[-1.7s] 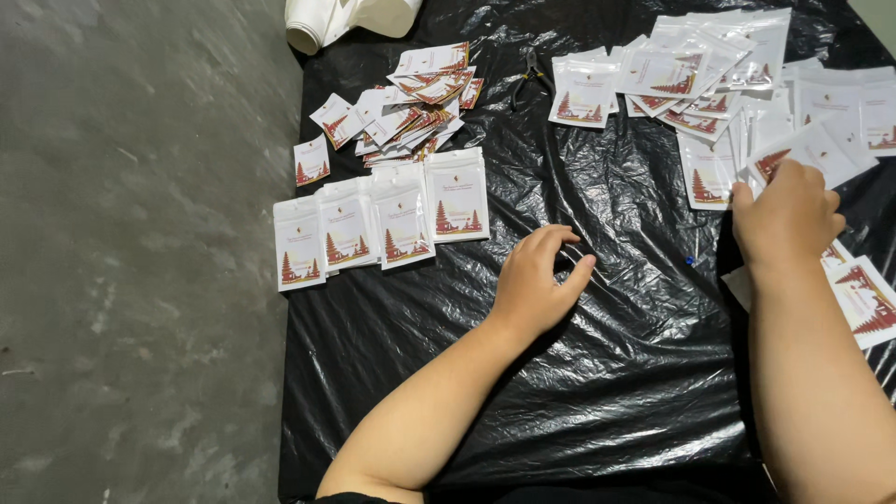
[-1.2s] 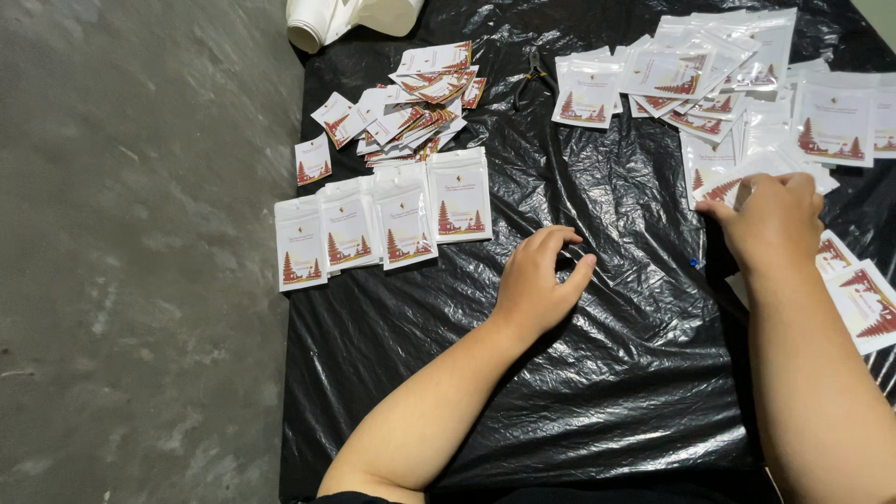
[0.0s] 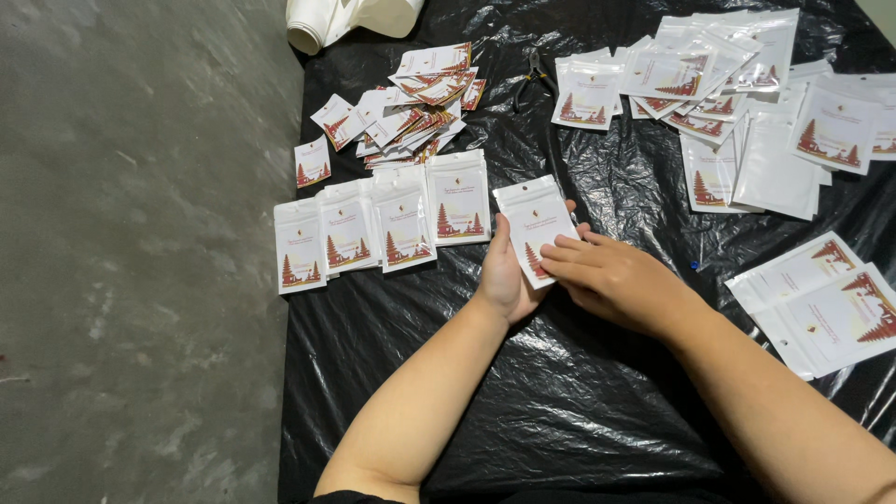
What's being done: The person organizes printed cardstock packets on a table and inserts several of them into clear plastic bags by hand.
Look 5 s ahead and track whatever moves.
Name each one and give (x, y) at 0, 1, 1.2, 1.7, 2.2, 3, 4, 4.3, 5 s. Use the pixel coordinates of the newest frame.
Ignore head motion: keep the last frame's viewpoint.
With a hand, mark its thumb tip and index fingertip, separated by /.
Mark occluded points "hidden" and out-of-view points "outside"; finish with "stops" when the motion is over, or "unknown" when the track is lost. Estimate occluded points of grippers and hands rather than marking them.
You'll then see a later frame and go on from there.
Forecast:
stack of white printed packets: hidden hidden hidden (539, 217) (541, 231) (542, 235) (535, 225) (530, 227) (543, 232)
white printed packet: (711, 174) (688, 173) (614, 177) (542, 215) hidden hidden hidden hidden hidden
white printed packet: (777, 167) (777, 167) (777, 167) (777, 167) (777, 167) (750, 151) (541, 222) hidden hidden
white printed packet: hidden hidden hidden hidden hidden hidden (783, 148) (783, 148) (760, 153)
left hand: (502, 211)/(557, 199) (504, 211)/(557, 199) (506, 214)/(553, 201) (511, 213)/(553, 201) (530, 218)/(570, 215) (525, 213)/(574, 214) (544, 224)/(548, 222) (545, 227)/(553, 209) (537, 221)/(570, 210)
right hand: (564, 283)/(539, 265) (692, 212)/(698, 217) (662, 199)/(667, 197) (550, 266)/(550, 261) (602, 228)/(612, 207) (726, 198)/(727, 204) (589, 237)/(586, 224) (573, 250)/(573, 239) (723, 190)/(752, 193)

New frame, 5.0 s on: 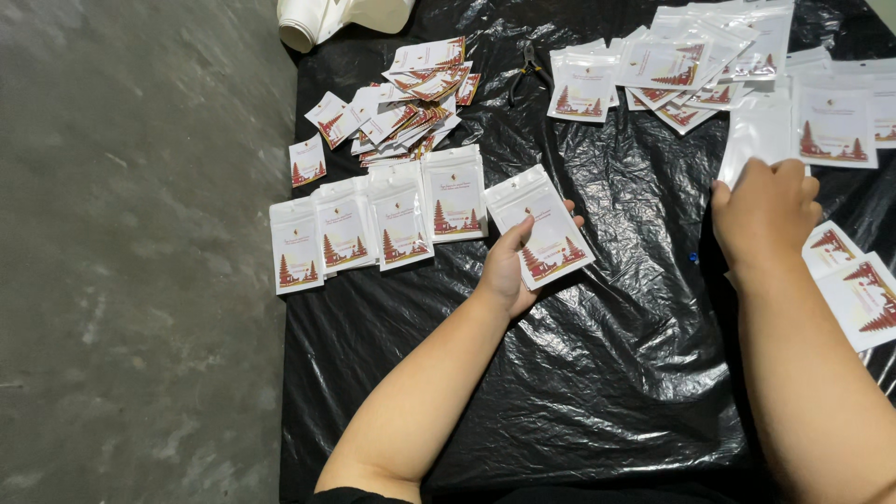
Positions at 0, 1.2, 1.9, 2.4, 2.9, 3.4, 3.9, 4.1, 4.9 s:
stack of white printed packets: (539, 227) (545, 229) (544, 230) (545, 234) (557, 241) (552, 237) stops
white printed packet: (756, 143) (678, 186) (689, 193) (582, 225) hidden hidden hidden hidden hidden
white printed packet: hidden (717, 167) (690, 198) (690, 198) (694, 183) (701, 153) (603, 193) (624, 184) hidden
left hand: (533, 216)/(566, 205) (546, 224)/(545, 217) (541, 223)/(544, 217) (559, 228)/(558, 221) (549, 235)/(553, 235) (543, 230)/(553, 224) (545, 216)/(553, 223) (542, 220)/(550, 223) (546, 225)/(556, 215)
right hand: (720, 181)/(749, 184) (646, 219)/(691, 227) (722, 200)/(711, 194) (585, 232)/(596, 201) (643, 211)/(686, 210) (708, 198)/(707, 179) (637, 215)/(625, 174) (666, 203)/(659, 157) (669, 189)/(695, 155)

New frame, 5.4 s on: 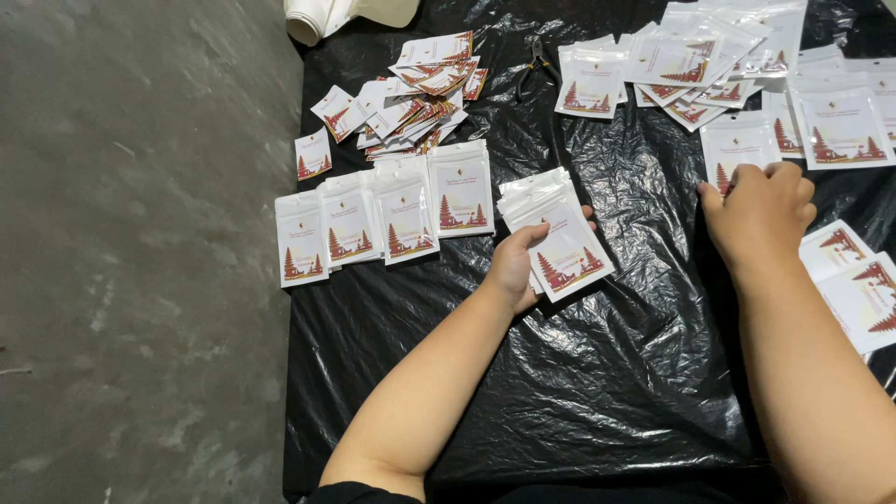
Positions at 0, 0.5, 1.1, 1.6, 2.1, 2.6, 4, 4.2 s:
stack of white printed packets: (554, 234) (553, 234) (535, 215) (548, 229) stops
white printed packet: (741, 151) (710, 152) (537, 212) hidden hidden hidden hidden hidden
white printed packet: (841, 120) (841, 120) (841, 120) (841, 120) (793, 151) (644, 165) hidden hidden
white printed packet: (781, 123) (781, 123) (781, 123) (781, 123) (781, 123) (781, 123) (791, 131) (773, 143)
left hand: (546, 226)/(579, 209) (545, 228)/(580, 209) (551, 220)/(565, 205) (544, 230)/(577, 205) (542, 221)/(575, 208) (534, 206)/(570, 208) (554, 234)/(576, 209) (554, 234)/(578, 211)
right hand: (703, 186)/(737, 192) (771, 149)/(760, 142) (543, 277)/(545, 268) (767, 171)/(827, 146) (733, 176)/(811, 173) (635, 207)/(666, 171) (740, 170)/(771, 173) (738, 169)/(778, 176)

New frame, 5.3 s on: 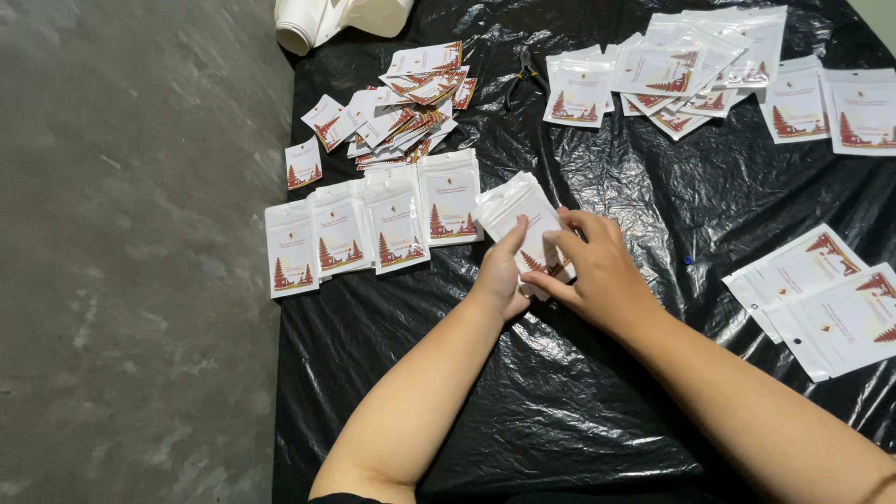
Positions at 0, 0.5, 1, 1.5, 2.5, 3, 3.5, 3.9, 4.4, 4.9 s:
stack of white printed packets: (525, 231) (537, 239) (538, 239) (537, 240) (537, 241) (528, 239) (540, 229) (549, 222) (560, 223) (552, 217)
white printed packet: (839, 322) (839, 322) (726, 186) (674, 191) (688, 145) (564, 213) (551, 225) hidden hidden hidden
white printed packet: (791, 272) (791, 272) (750, 209) (727, 175) (741, 199) stops
left hand: (528, 215)/(545, 225) (534, 226)/(557, 213) (536, 226)/(560, 214) (536, 226)/(556, 213) (533, 217)/(563, 219) (544, 224)/(542, 222) (554, 226)/(547, 221) (573, 237)/(521, 195) (573, 256)/(537, 217) (535, 259)/(525, 222)
right hand: (528, 276)/(548, 239) (664, 222)/(728, 196) (748, 162)/(761, 139) (703, 200)/(710, 170) (677, 175)/(714, 146) (563, 248)/(577, 234) (555, 258)/(563, 214) (571, 254)/(581, 229) (570, 261)/(582, 221) (579, 231)/(575, 218)

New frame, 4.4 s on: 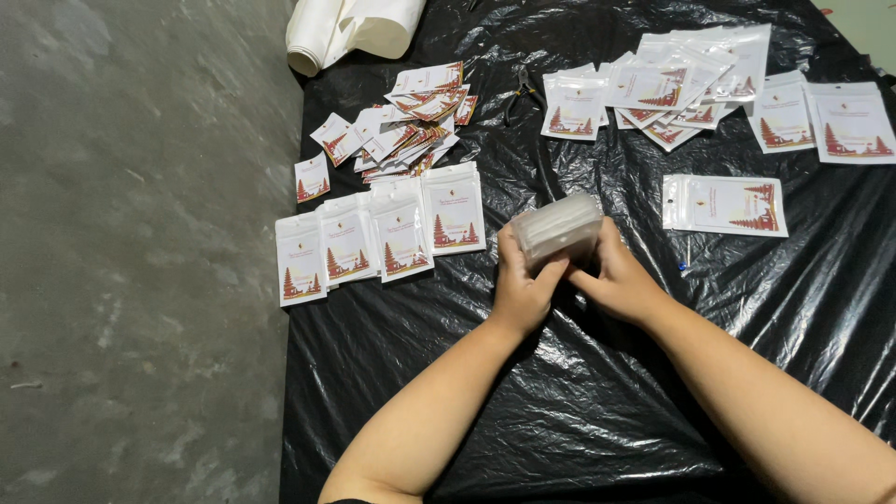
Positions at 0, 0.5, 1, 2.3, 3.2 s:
stack of white printed packets: (557, 231) (549, 225) (556, 221) (533, 183) (519, 185)
left hand: (570, 261)/(535, 225) (534, 265)/(524, 231) (542, 244)/(531, 219) (559, 190)/(516, 181) (545, 194)/(518, 193)
right hand: (568, 267)/(578, 229) (575, 238)/(571, 226) (575, 232)/(575, 203) (595, 236)/(560, 230) (586, 238)/(557, 244)

